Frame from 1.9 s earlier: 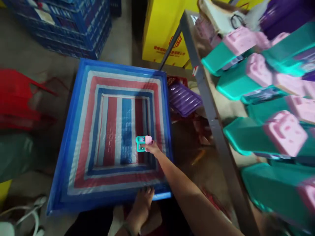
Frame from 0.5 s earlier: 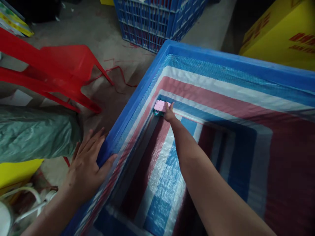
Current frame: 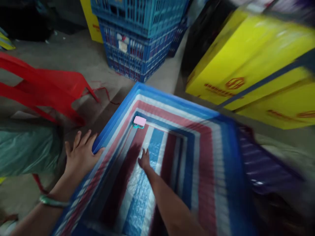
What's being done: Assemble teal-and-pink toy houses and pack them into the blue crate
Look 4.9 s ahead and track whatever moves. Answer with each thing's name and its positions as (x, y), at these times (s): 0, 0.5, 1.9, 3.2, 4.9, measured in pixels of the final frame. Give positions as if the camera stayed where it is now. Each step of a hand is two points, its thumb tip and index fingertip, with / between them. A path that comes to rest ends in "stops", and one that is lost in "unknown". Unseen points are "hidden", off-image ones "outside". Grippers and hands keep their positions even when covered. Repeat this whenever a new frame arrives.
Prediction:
blue crate with striped liner: (157, 170) (157, 170) (157, 170) (157, 170) (113, 168)
teal toy house with pink roof: hidden hidden hidden (141, 129) (175, 157)
teal toy house with pink roof: hidden hidden hidden (155, 129) outside

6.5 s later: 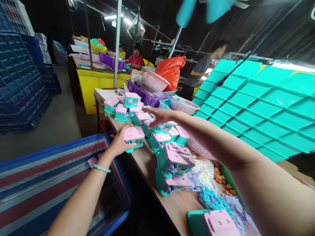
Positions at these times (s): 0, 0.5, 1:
teal toy house with pink roof: (133, 138) (102, 163) (63, 190)
teal toy house with pink roof: (150, 125) (106, 157) (80, 176)
left hand: (135, 143)/(128, 124) (100, 166)/(91, 155) (63, 189)/(55, 186)

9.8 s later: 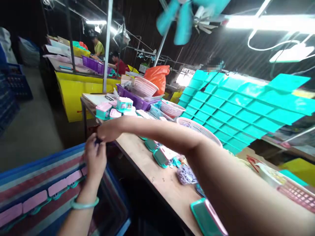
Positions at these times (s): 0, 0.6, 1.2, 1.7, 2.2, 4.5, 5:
teal toy house with pink roof: hidden (154, 125) (121, 129) (61, 185) (74, 172) (76, 186) (77, 188)
teal toy house with pink roof: hidden (156, 139) (159, 136) (85, 173) (89, 168) (92, 179) (92, 179)
left hand: (101, 142)/(97, 134) (150, 128)/(145, 123) (112, 132)/(108, 118) (65, 187)/(61, 184) (74, 179)/(73, 171) (81, 188)/(81, 190) unknown
right hand: (104, 140)/(108, 142) (165, 140)/(155, 132) (164, 141)/(155, 128) (90, 175)/(85, 166) (93, 167)/(91, 163) (91, 195)/(92, 194) (78, 195)/(81, 192)

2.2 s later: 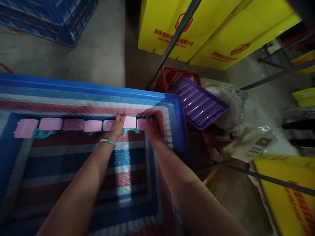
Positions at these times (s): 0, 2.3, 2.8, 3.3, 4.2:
teal toy house with pink roof: (129, 123) (125, 138) (126, 140) (126, 140) hidden
teal toy house with pink roof: (143, 124) (142, 139) (142, 139) (142, 139) hidden
left hand: (125, 127)/(126, 117) (128, 139)/(128, 139) unknown
right hand: (148, 127)/(147, 119) (134, 151)/(136, 151) (126, 154)/(129, 150) unknown

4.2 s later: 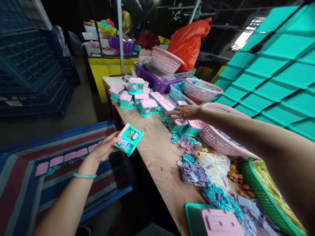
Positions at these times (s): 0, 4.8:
teal toy house with pink roof: (129, 139) (80, 163)

